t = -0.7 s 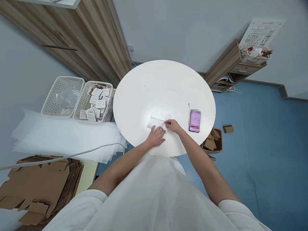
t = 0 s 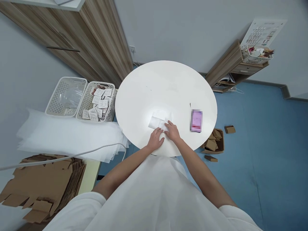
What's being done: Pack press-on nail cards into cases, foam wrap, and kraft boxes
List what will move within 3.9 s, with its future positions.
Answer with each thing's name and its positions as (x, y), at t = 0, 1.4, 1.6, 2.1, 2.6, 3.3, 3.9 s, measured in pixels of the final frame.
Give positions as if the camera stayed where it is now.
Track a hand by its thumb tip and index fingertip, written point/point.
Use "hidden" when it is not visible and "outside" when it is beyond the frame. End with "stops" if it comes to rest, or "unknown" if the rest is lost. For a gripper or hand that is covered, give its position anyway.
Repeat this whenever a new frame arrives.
white foam-wrapped nail case: (159, 123) (164, 123) (164, 122) (165, 123) (164, 125) (163, 132) (163, 129)
left hand: (162, 138)/(162, 131) (165, 131)/(165, 130) (165, 135)/(166, 130) (165, 142)/(167, 132) (160, 135)/(164, 126) (162, 140)/(164, 137) (160, 131)/(159, 128)
right hand: (166, 132)/(165, 124) (166, 133)/(164, 126) (167, 134)/(165, 125) (169, 136)/(163, 127) (168, 134)/(163, 126) (167, 140)/(164, 137) (168, 128)/(165, 125)

